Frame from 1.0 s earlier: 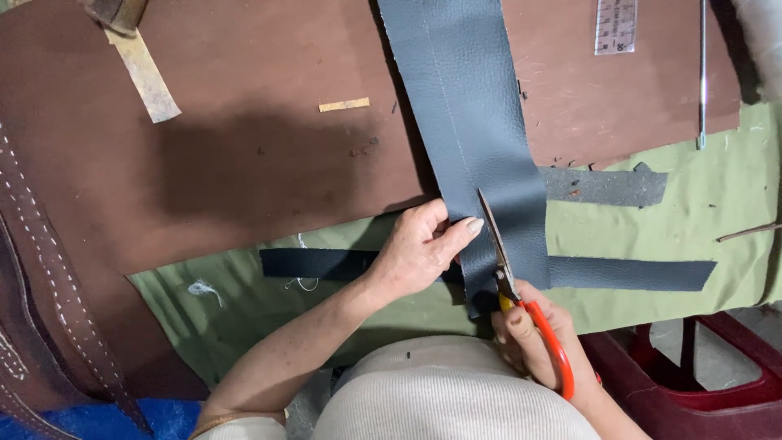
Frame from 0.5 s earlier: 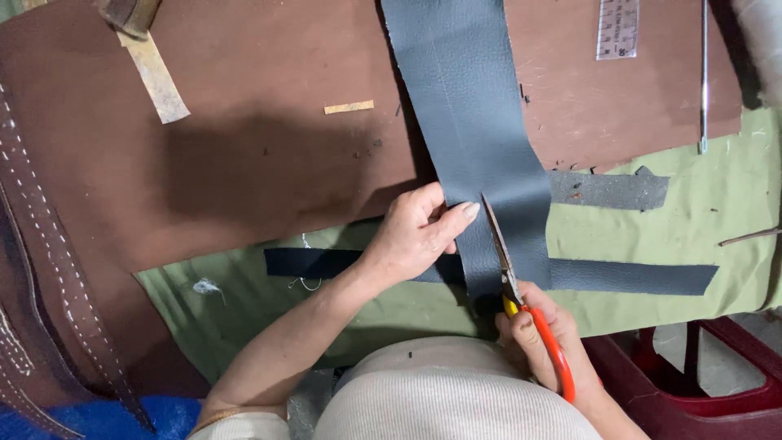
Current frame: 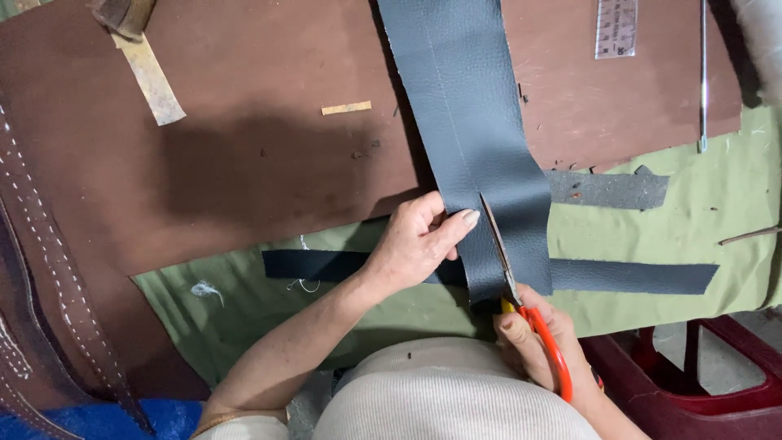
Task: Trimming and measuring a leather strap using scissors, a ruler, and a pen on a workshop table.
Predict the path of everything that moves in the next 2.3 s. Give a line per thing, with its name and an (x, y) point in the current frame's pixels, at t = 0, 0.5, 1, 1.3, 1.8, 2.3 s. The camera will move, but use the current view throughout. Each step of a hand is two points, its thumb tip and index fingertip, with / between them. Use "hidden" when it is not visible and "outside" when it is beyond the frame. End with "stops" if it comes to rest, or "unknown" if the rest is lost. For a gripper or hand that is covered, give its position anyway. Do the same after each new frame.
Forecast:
left hand: (473, 215)/(458, 231) (477, 225)/(453, 242) (478, 216)/(450, 237) (479, 219)/(456, 239) (481, 226)/(452, 246) (472, 212)/(448, 234)
right hand: (502, 315)/(487, 308) (512, 314)/(489, 305) (524, 312)/(492, 309) (509, 316)/(487, 308) (512, 314)/(489, 310) (518, 314)/(498, 318)

